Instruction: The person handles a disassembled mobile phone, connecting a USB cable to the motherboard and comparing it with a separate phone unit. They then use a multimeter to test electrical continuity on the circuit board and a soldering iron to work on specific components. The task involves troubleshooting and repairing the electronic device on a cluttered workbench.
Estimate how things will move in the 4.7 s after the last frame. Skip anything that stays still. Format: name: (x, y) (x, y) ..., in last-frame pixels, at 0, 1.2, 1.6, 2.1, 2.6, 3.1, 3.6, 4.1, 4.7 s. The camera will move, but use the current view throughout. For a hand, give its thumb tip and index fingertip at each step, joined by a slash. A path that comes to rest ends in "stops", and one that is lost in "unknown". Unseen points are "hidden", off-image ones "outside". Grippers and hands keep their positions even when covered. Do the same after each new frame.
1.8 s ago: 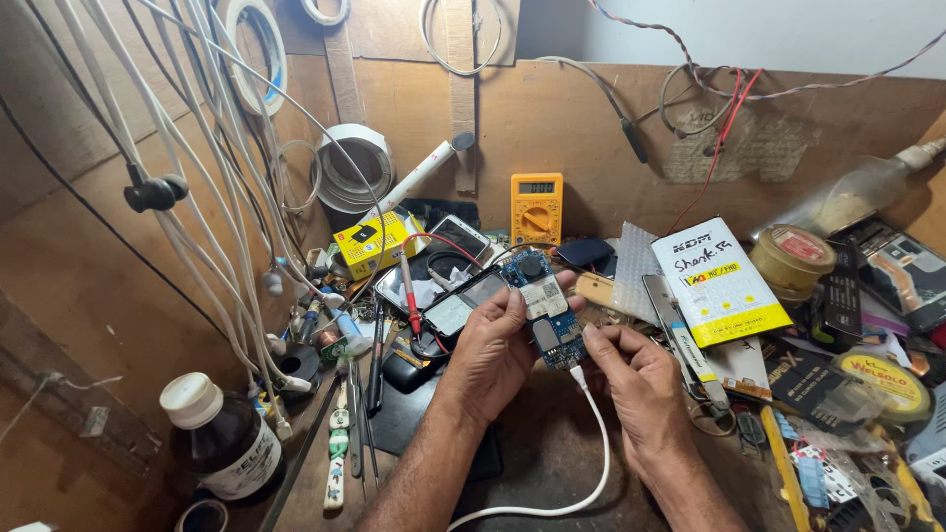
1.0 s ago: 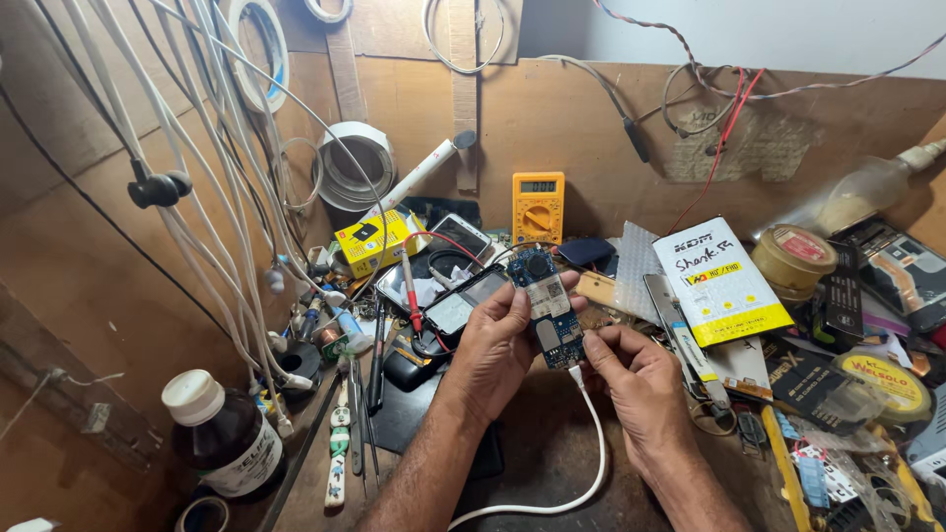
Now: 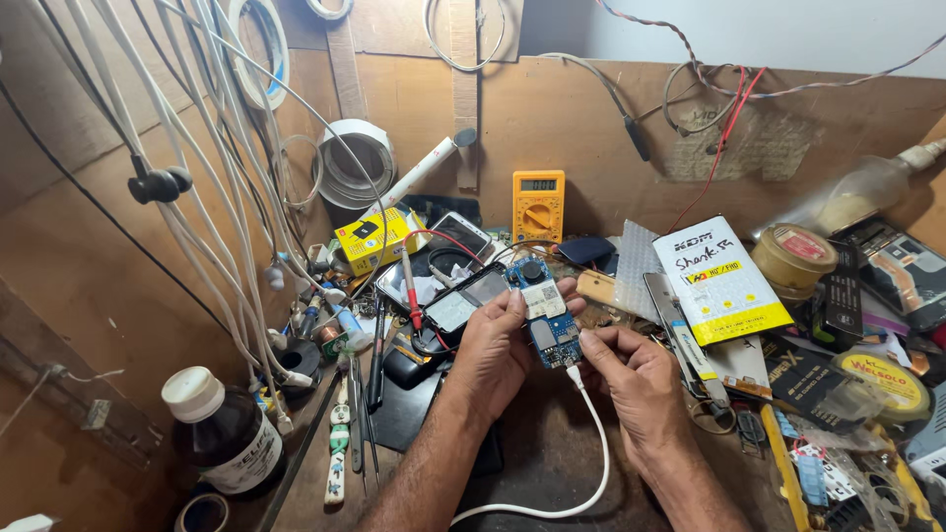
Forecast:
blue phone circuit board with screen: (545, 310) (547, 306) (542, 297) (548, 298) (555, 316) (575, 327) (567, 326) (547, 313) (547, 311)
left hand: (518, 285)/(556, 280) (523, 285)/(549, 277) (544, 293)/(547, 281) (531, 286)/(542, 275) (538, 299)/(540, 293) (545, 302)/(557, 304) (540, 302)/(548, 302) (533, 304)/(535, 288) (532, 303)/(530, 283)
right hand: (586, 338)/(580, 342) (587, 335)/(574, 342) (559, 347)/(557, 334) (576, 338)/(562, 328) (599, 324)/(568, 338) (605, 325)/(580, 332) (594, 332)/(580, 334) (595, 345)/(584, 325) (587, 349)/(579, 322)

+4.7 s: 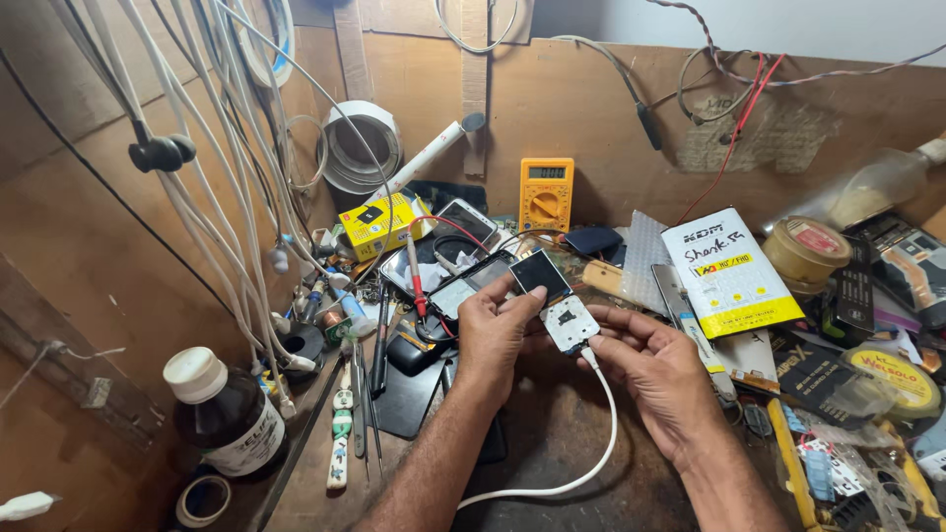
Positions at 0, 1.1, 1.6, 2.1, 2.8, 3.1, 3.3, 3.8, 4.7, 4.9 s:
blue phone circuit board with screen: (556, 300) (561, 305) (572, 306) (547, 285) (529, 282) (526, 286) (521, 287) (518, 276) (460, 270) (413, 278)
white USB cable: (606, 458) (608, 465) (610, 469) (596, 455) (568, 460) (571, 467) (574, 466) (571, 457) (529, 448) (461, 409)
left hand: (541, 291)/(538, 272) (548, 297)/(547, 277) (555, 288)/(542, 269) (528, 268)/(544, 252) (495, 259)/(538, 247) (484, 259)/(534, 252) (478, 262)/(525, 246) (473, 251)/(516, 230) (417, 234)/(469, 223) (362, 246)/(416, 227)
right hand: (595, 339)/(588, 312) (613, 312)/(594, 318) (591, 331)/(593, 322) (610, 313)/(592, 324) (564, 338)/(550, 359) (563, 345)/(546, 362) (559, 345)/(541, 367) (563, 337)/(549, 364) (569, 331)/(553, 343) (552, 312)/(548, 327)

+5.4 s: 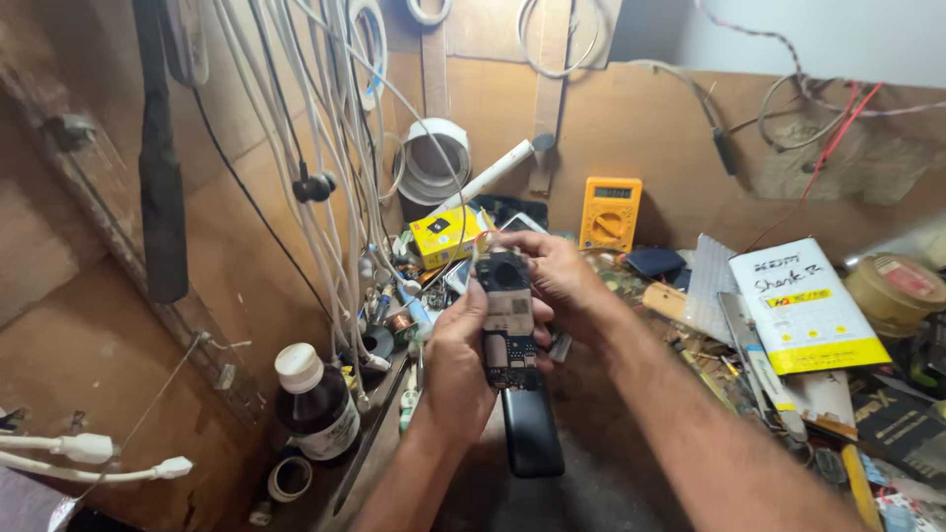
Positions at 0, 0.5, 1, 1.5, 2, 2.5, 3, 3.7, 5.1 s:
blue phone circuit board with screen: (507, 319) (521, 340) (648, 402) (725, 361) (702, 377) (669, 376) (646, 389) (640, 385) (654, 374)
white USB cable: (473, 266) (416, 409) stops
left hand: (469, 280)/(524, 284) (489, 294)/(542, 301) (645, 332)/(683, 387) (678, 459)/(661, 395) (637, 388)/(609, 332) (688, 414)/(661, 343) (619, 341)/(658, 374) (626, 353)/(650, 357) (646, 374)/(646, 347)
right hand: (503, 253)/(491, 245) (694, 323)/(673, 320) (677, 375)/(661, 379) (764, 346)/(756, 349) (737, 355)/(729, 355) (693, 361)/(690, 353) (685, 355)/(669, 346) (688, 359)/(687, 347) (688, 356)/(692, 351)

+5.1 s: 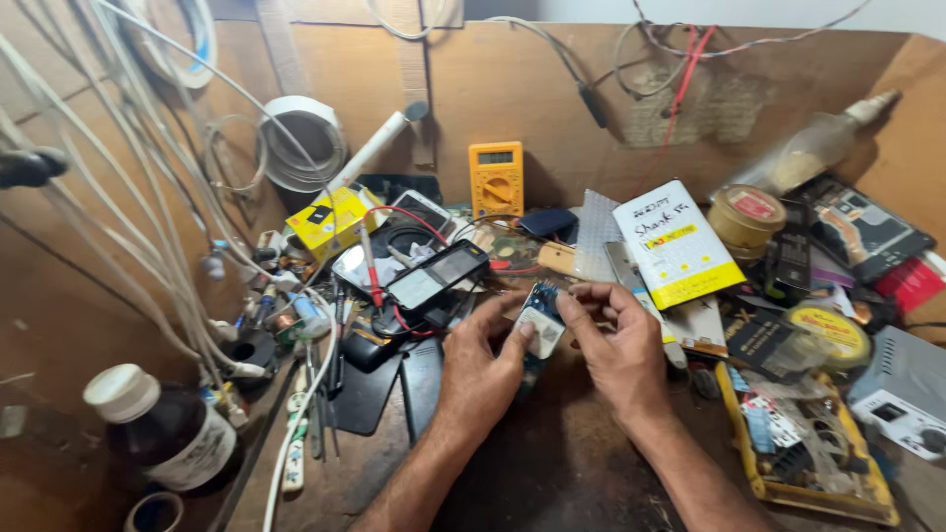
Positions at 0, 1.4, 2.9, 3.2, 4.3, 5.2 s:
blue phone circuit board with screen: (538, 325) (526, 348) (533, 330) (549, 321) (540, 334) (518, 309)
left hand: (527, 327)/(527, 301) (881, 432)/(915, 344) (538, 323)/(523, 311) (542, 300)/(542, 297) (544, 339)/(549, 326) (513, 312)/(530, 304)
right hand: (563, 302)/(568, 297) (939, 400)/(929, 383) (572, 283)/(585, 269) (564, 293)/(561, 278) (571, 293)/(576, 272) (638, 287)/(654, 292)

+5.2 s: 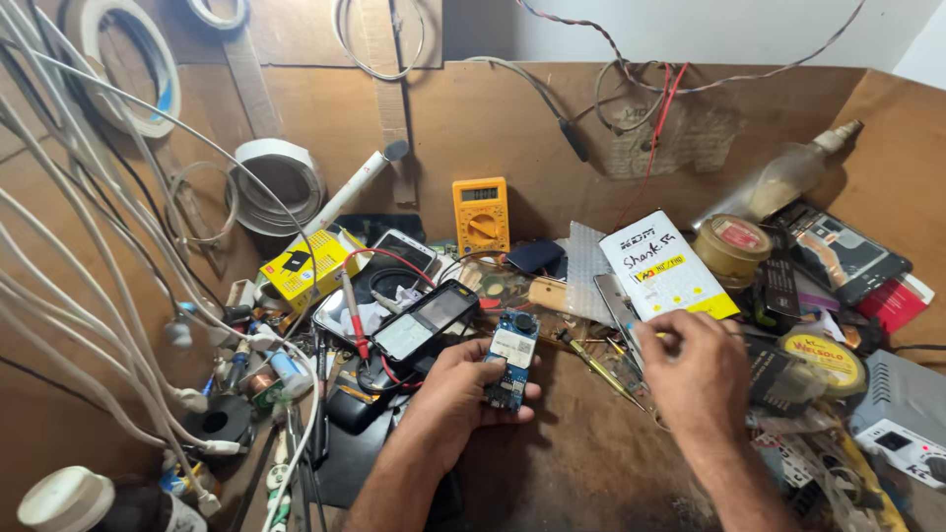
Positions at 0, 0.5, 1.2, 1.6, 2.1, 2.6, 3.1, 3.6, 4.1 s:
blue phone circuit board with screen: (510, 359) (521, 346) (537, 366) (512, 373) (516, 368) stops
yellow screwdriver with black cap: (594, 364) (590, 361) (583, 358) (620, 348) (610, 356) (591, 360) (590, 364) stops
left hand: (505, 363)/(522, 351) (511, 352)/(494, 316) (535, 360)/(526, 344) (500, 372)/(503, 351) (522, 398)/(498, 341) (518, 393)/(494, 342) stops
right hand: (637, 329)/(654, 333) (606, 336)/(618, 335) (553, 356)/(546, 375) (627, 312)/(596, 339) (570, 344)/(572, 348) (555, 355)/(556, 353) (552, 358)/(554, 358) stops

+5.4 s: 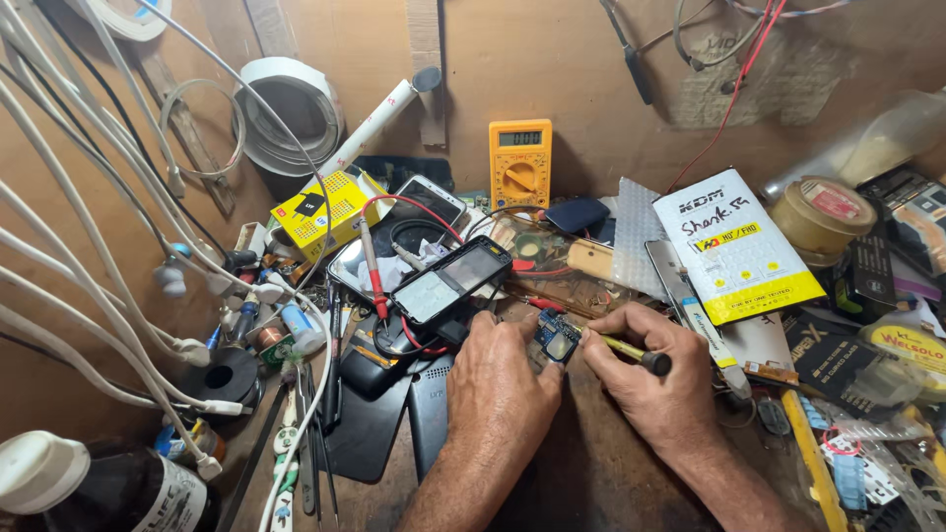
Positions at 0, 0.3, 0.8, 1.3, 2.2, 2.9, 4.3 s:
yellow screwdriver with black cap: (619, 347) (624, 344) (621, 347) (633, 330) (635, 333) (624, 338) (621, 341)
right hand: (590, 337)/(595, 337) (592, 337)/(594, 340) (589, 340)/(590, 343) (600, 324)/(601, 313) (611, 326)/(606, 325) (604, 335)/(593, 325) (601, 336)/(592, 330)

